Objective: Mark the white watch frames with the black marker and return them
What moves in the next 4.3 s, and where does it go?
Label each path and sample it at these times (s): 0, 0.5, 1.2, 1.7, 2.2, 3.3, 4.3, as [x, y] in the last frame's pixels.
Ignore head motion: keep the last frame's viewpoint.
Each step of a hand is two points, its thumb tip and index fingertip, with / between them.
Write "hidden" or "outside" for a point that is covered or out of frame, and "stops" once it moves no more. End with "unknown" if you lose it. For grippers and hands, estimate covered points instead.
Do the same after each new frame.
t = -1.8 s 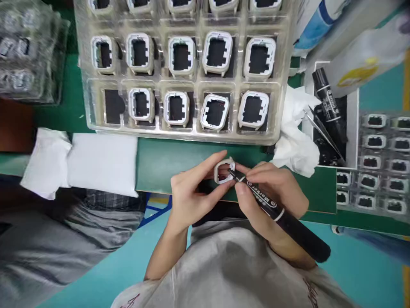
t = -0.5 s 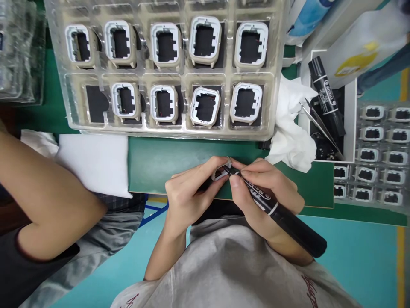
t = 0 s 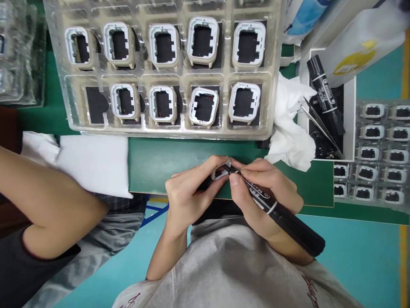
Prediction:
black marker: [274, 210] [276, 210] [274, 215] [277, 211] [277, 210] [278, 211] [285, 213]
left hand: [228, 173]/[230, 163] [229, 175]/[224, 160] [233, 181]/[225, 148] [228, 176]/[225, 153] [228, 175]/[229, 160] [231, 178]/[226, 161] [238, 193]/[225, 154]
right hand: [229, 175]/[233, 184] [230, 176]/[236, 187] [229, 182]/[234, 186] [229, 178]/[235, 186] [229, 176]/[233, 185] [231, 176]/[234, 188] [228, 182]/[234, 195]

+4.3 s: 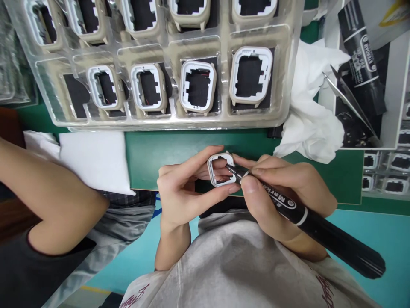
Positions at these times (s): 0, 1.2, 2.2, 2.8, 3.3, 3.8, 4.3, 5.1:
white watch frame: [222, 169] [223, 170] [222, 169] [219, 166] [216, 161] [222, 165] [225, 164] [226, 164]
black marker: [305, 219] [310, 223] [306, 219] [301, 219] [294, 219] [290, 224] [293, 217] [292, 217]
left hand: [245, 191]/[228, 146] [246, 199]/[228, 147] [242, 185]/[228, 143] [236, 176]/[225, 140] [237, 173]/[219, 135] [238, 174]/[228, 146] [236, 168]/[237, 151] [232, 168]/[234, 150]
right hand: [233, 179]/[239, 195] [241, 184]/[252, 205] [235, 183]/[241, 194] [237, 182]/[247, 182] [230, 181]/[234, 174] [227, 180]/[232, 186] [231, 173]/[238, 178] [231, 172]/[237, 179]

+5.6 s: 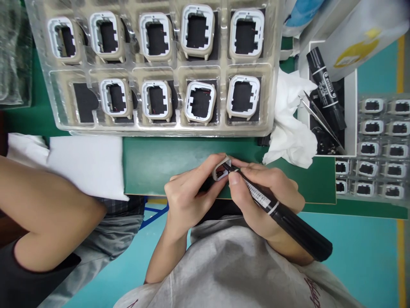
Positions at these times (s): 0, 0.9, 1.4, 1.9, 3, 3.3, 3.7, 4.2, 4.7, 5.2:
black marker: [278, 211] [278, 211] [281, 210] [283, 209] [284, 209] [283, 209] [284, 209] stops
left hand: [225, 172]/[229, 157] [226, 171]/[232, 157] [232, 179]/[224, 146] [236, 182]/[226, 146] [236, 181]/[227, 159] [234, 180]/[228, 160] [234, 177]/[232, 163] [234, 181]/[229, 159] [237, 187]/[228, 153] [235, 186]/[227, 151]
right hand: [227, 174]/[232, 180] [230, 173]/[233, 181] [228, 176]/[234, 183] [231, 174]/[235, 183] [231, 175]/[237, 183] [232, 174]/[235, 182] [232, 173]/[235, 183] [232, 174]/[237, 183] stops

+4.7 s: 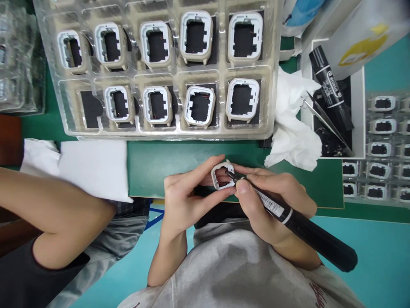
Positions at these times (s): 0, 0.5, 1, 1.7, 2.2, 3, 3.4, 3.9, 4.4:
black marker: [291, 218] [288, 217] [287, 217] [285, 217] [285, 217] [285, 216] [293, 221] [281, 219] [283, 218]
left hand: [238, 190]/[228, 156] [236, 189]/[228, 155] [235, 187]/[227, 157] [236, 189]/[226, 156] [235, 188]/[227, 157] [233, 186]/[227, 157] [238, 192]/[225, 154] [239, 194]/[221, 149] [239, 196]/[222, 150]
right hand: [234, 180]/[240, 188] [233, 180]/[238, 190] [233, 179]/[239, 190] [234, 179]/[237, 188] [234, 179]/[237, 188] [231, 178]/[236, 187] [238, 184]/[244, 183] [232, 192]/[237, 185] [233, 189]/[238, 191]

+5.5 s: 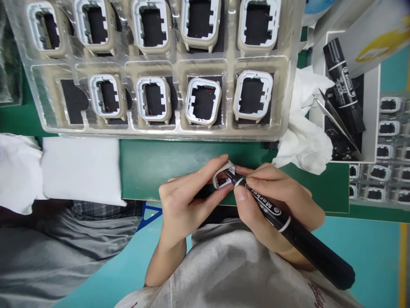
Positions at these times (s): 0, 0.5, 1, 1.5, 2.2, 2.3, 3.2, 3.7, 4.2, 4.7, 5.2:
white watch frame: [224, 175] [224, 175] [219, 178] [222, 178] [221, 178] [222, 178] [221, 176] [214, 170] [72, 91] [70, 105] [70, 105]
black marker: [290, 228] [290, 227] [299, 234] [306, 243] [301, 236] [301, 236] [302, 240] [289, 212] [281, 194] [280, 236] [287, 196]
left hand: [236, 189]/[228, 157] [237, 190]/[228, 158] [242, 202]/[228, 151] [238, 202]/[226, 147] [241, 200]/[228, 150] [241, 199]/[228, 150] [239, 192]/[227, 149] [232, 192]/[212, 147] [94, 96]/[52, 58] [112, 150]/[72, 124] [296, 191]/[283, 172]
right hand: [231, 186]/[236, 192] [232, 185]/[234, 192] [239, 199]/[244, 209] [238, 210]/[250, 211] [237, 200]/[245, 204] [237, 201]/[245, 206] [240, 203]/[252, 207] unknown

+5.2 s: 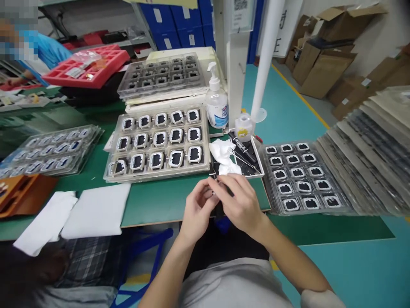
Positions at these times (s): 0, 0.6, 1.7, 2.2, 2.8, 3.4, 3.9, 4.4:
black marker: [217, 195] [194, 186] [193, 190] [201, 187] [199, 192] [195, 192] stops
metal tweezers: [245, 160] [242, 150] [214, 181] [217, 182] [220, 184] [218, 186] stops
left hand: [219, 191]/[218, 185] [198, 184]/[202, 180] [199, 191]/[202, 183] [209, 191]/[208, 177] [206, 195]/[206, 179] [201, 193]/[202, 188] [201, 193]/[201, 187] [198, 192]/[201, 179]
right hand: [224, 188]/[206, 180] [245, 157]/[243, 156] [216, 183]/[211, 184] unknown

